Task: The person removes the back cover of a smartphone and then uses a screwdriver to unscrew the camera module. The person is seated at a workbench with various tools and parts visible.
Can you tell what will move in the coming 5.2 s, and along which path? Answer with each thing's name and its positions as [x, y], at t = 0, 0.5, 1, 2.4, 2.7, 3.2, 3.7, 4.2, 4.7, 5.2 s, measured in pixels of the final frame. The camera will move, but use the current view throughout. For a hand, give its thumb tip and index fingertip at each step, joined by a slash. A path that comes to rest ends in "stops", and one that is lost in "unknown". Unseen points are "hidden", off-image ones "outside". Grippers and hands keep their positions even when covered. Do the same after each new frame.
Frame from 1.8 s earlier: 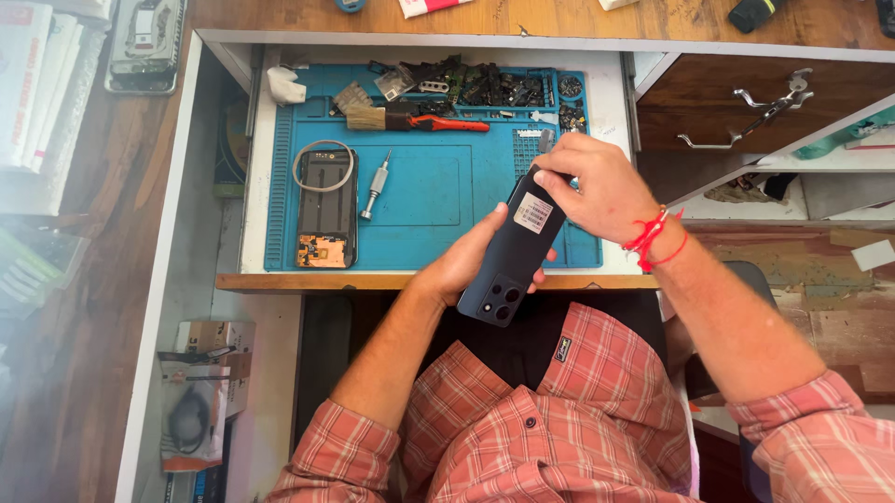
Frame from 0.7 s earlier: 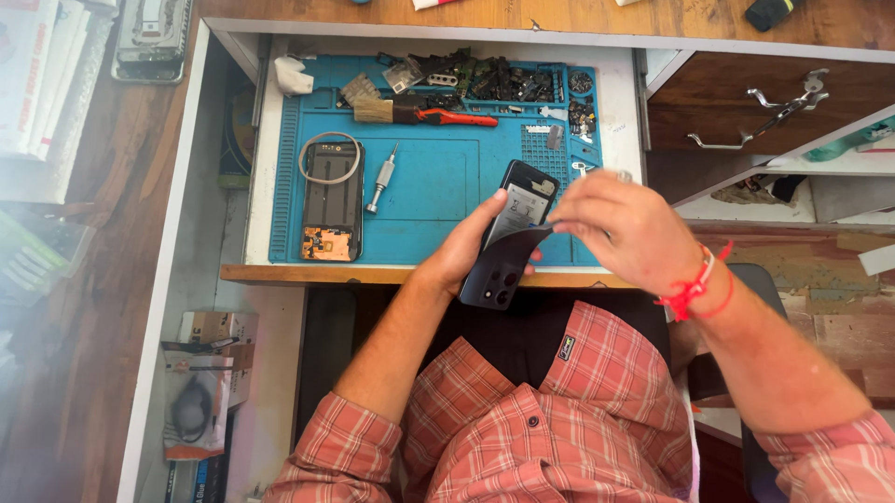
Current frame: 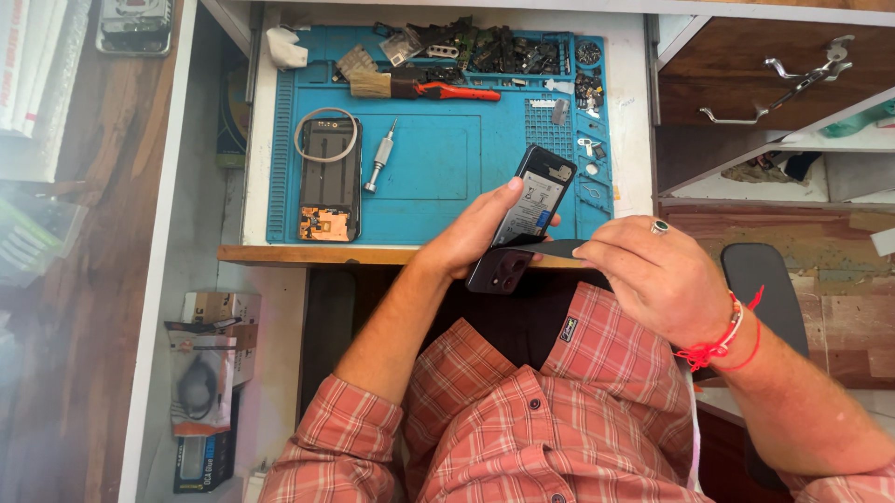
dark blue smartphone body: [523, 219] [525, 222] [526, 223] [530, 231] [538, 236] [530, 217] [517, 211] [501, 203] [498, 196] [566, 210]
dark phone back cover: [524, 256] [534, 263] [541, 268] [546, 275] [554, 267] [555, 307] [548, 318] [543, 317] [563, 308] [582, 311]
left hand: [514, 178]/[550, 199] [518, 183]/[551, 205] [523, 183]/[554, 204] [531, 200]/[557, 212] [535, 220]/[550, 218] [518, 215]/[540, 194] [500, 205]/[523, 185] [480, 195]/[507, 172] [475, 198]/[501, 167] [567, 299]/[551, 196]
right hand: [600, 263]/[587, 249] [614, 276]/[590, 266] [622, 288]/[596, 276] [620, 290]/[600, 279] [603, 266]/[592, 261] [603, 368]/[589, 356] [597, 384]/[580, 375] [595, 378]/[583, 368] [629, 354]/[623, 350] [652, 349]/[660, 347]

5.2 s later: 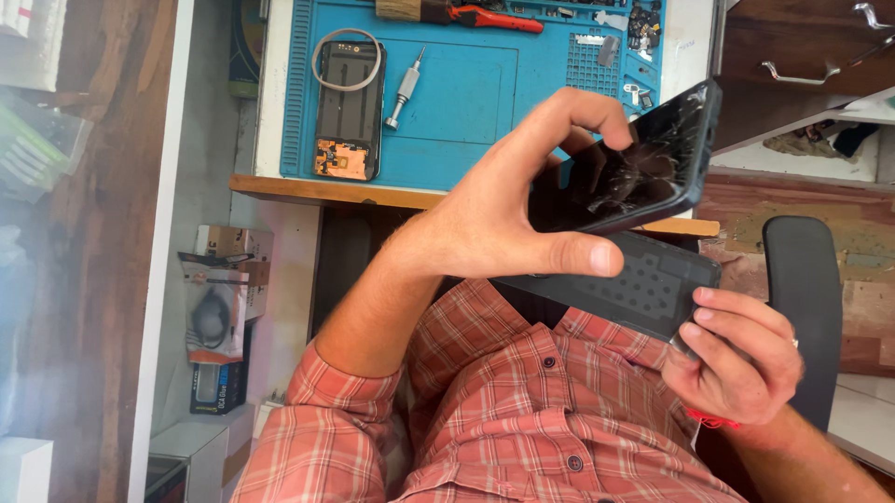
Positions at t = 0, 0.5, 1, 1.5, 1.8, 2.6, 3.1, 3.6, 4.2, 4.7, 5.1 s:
dark blue smartphone body: [625, 165] [637, 146] [614, 99] [568, 105] [538, 112] [549, 126] [536, 112] [502, 81] [525, 61] [533, 68] [539, 66]
dark phone back cover: [613, 281] [627, 285] [654, 259] [627, 156] [625, 167] [613, 205] [607, 221] [645, 207] [670, 219] [714, 210] [618, 99]
black motherboard cover with foil flap: hidden hidden hidden hidden hidden hidden [542, 147] [526, 123] [544, 114] [543, 109] [553, 107]
left hand: [613, 271]/[607, 147] [613, 245]/[609, 120] [587, 143]/[591, 102] [560, 111]/[530, 56] [560, 186]/[540, 143] [544, 182]/[534, 166] [538, 166]/[527, 150] [513, 120]/[488, 121] [523, 106]/[499, 108] [520, 97]/[499, 104] [517, 98]/[508, 110]
right hand: [685, 328]/[696, 327] [737, 329]/[757, 326] [764, 304]/[795, 294] [631, 178]/[633, 164] [628, 212]/[620, 194] [634, 279]/[620, 259] [637, 297]/[623, 280] [679, 285]/[682, 278] [691, 309]/[704, 305] [744, 265]/[773, 267] [616, 168]/[633, 132]

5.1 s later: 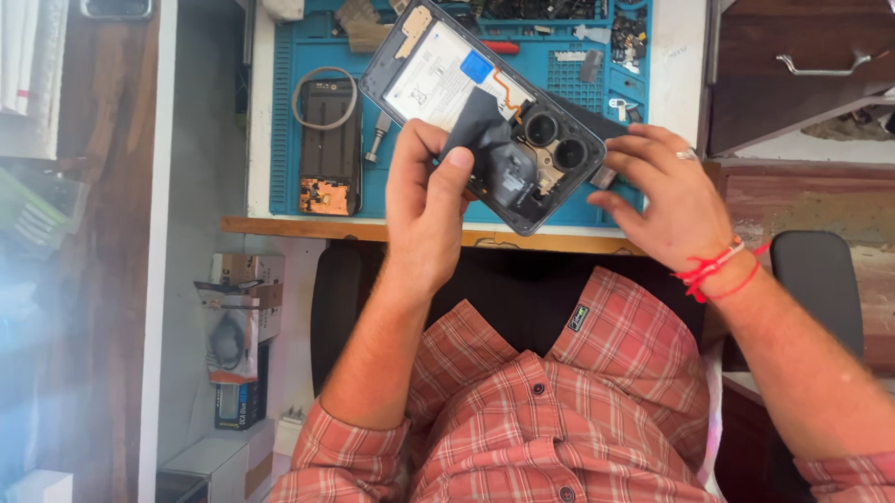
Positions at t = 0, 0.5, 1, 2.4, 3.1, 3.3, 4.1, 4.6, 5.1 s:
dark blue smartphone body: [481, 115] [488, 118] [509, 138] [532, 167] [532, 161] [533, 161] [539, 170] [549, 172] [568, 183]
dark phone back cover: [585, 129] [565, 107] stops
black motherboard cover with foil flap: [501, 154] [532, 166] [555, 186] [569, 202] [575, 193] [578, 195] [594, 210] [590, 206] [602, 219]
left hand: [459, 150]/[456, 160] [490, 172]/[477, 167] [496, 197]/[479, 181] [588, 236]/[491, 179] [561, 198]/[461, 149] [570, 205]/[471, 163] [587, 220]/[488, 189] [582, 216]/[474, 166] [589, 231]/[479, 167]
right hand: [596, 195]/[609, 158] [593, 179]/[590, 124] [604, 222]/[627, 117] [628, 250]/[684, 125] [651, 233]/[662, 121] [658, 219]/[659, 124] [635, 240]/[672, 135] [666, 269]/[690, 139] [687, 292]/[730, 152]

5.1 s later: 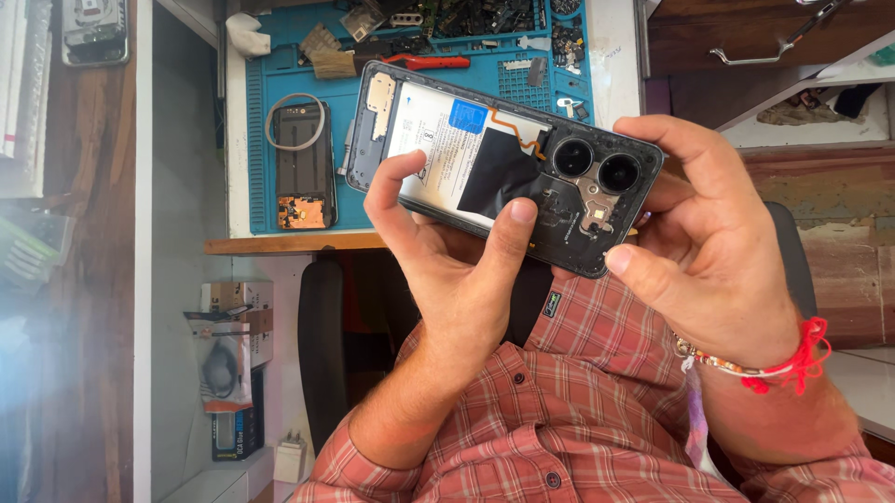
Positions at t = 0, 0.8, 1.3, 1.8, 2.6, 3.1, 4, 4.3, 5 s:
dark blue smartphone body: [501, 168] [472, 140] [471, 144] [468, 153] [376, 154] [394, 158] [430, 177] [438, 179] [439, 182]
dark phone back cover: [508, 109] [508, 109] [508, 109] [508, 109] [508, 109] [496, 125] [468, 106] stops
black motherboard cover with foil flap: [534, 197] [500, 165] [495, 165] [495, 164] [369, 131] [389, 137] [434, 153] stops
left hand: [523, 208]/[422, 160] [467, 142]/[379, 112] [484, 141]/[379, 110] [412, 154]/[363, 128] [324, 125]/[394, 109] [341, 122]/[411, 109] [368, 135]/[448, 131] [375, 136]/[452, 135] [374, 135]/[460, 138]
right hand: [618, 256]/[636, 128] [531, 180]/[555, 115] [522, 180]/[541, 120] [538, 171]/[543, 108] [566, 93]/[561, 70] [512, 143]/[520, 89] [436, 182]/[429, 157] [448, 174]/[440, 157] [454, 148]/[450, 145]

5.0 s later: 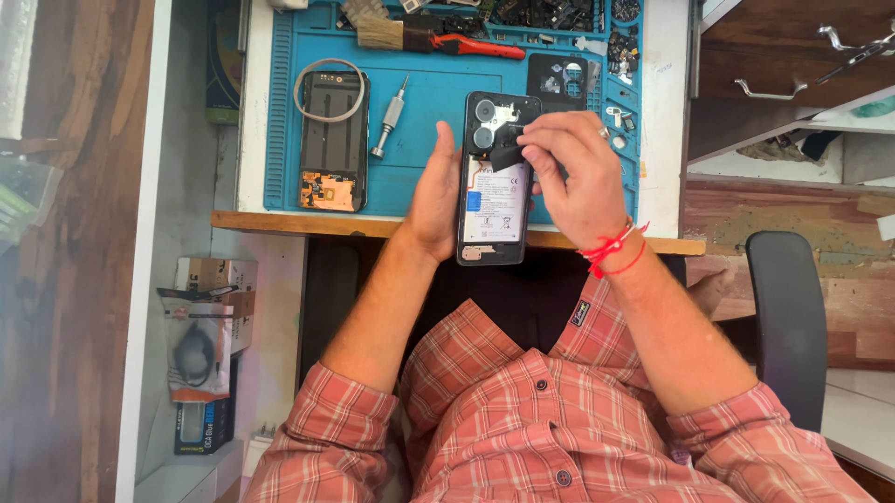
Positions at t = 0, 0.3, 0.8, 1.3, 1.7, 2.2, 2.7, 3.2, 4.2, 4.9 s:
left hand: [437, 121]/[524, 138] [426, 124]/[524, 137] [429, 129]/[509, 137] [433, 132]/[518, 152] [431, 129]/[515, 142] [445, 130]/[517, 158] [454, 131]/[517, 149] stops
right hand: [528, 147]/[523, 143] [528, 131]/[529, 128] [514, 193]/[516, 163] [528, 161]/[521, 149] [504, 172]/[512, 135] [513, 150]/[514, 140] [515, 146]/[518, 139] [520, 143]/[522, 136] [523, 140]/[524, 135] [523, 134]/[524, 137]

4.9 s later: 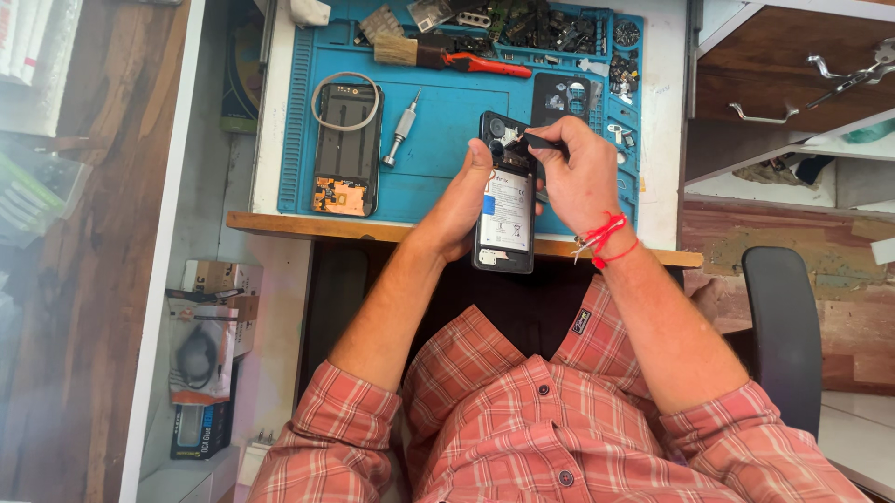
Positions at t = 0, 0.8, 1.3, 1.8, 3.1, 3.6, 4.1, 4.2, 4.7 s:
black motherboard cover with foil flap: [529, 147] [532, 142] [536, 140] [542, 137] [577, 118] [583, 115] [625, 91] [619, 96] [622, 102]
left hand: [472, 137]/[529, 152] [472, 139]/[533, 163] [472, 138]/[540, 180] [472, 141]/[538, 169] [477, 145]/[543, 170] [481, 144]/[545, 169] [472, 144]/[541, 170] stops
right hand: [535, 143]/[535, 146] [541, 140]/[543, 139] [547, 140]/[547, 140] [551, 133]/[554, 136] [589, 100]/[586, 111] [591, 98]/[593, 110] [640, 72]/[624, 88] [634, 81]/[620, 91] [622, 108]/[617, 94]

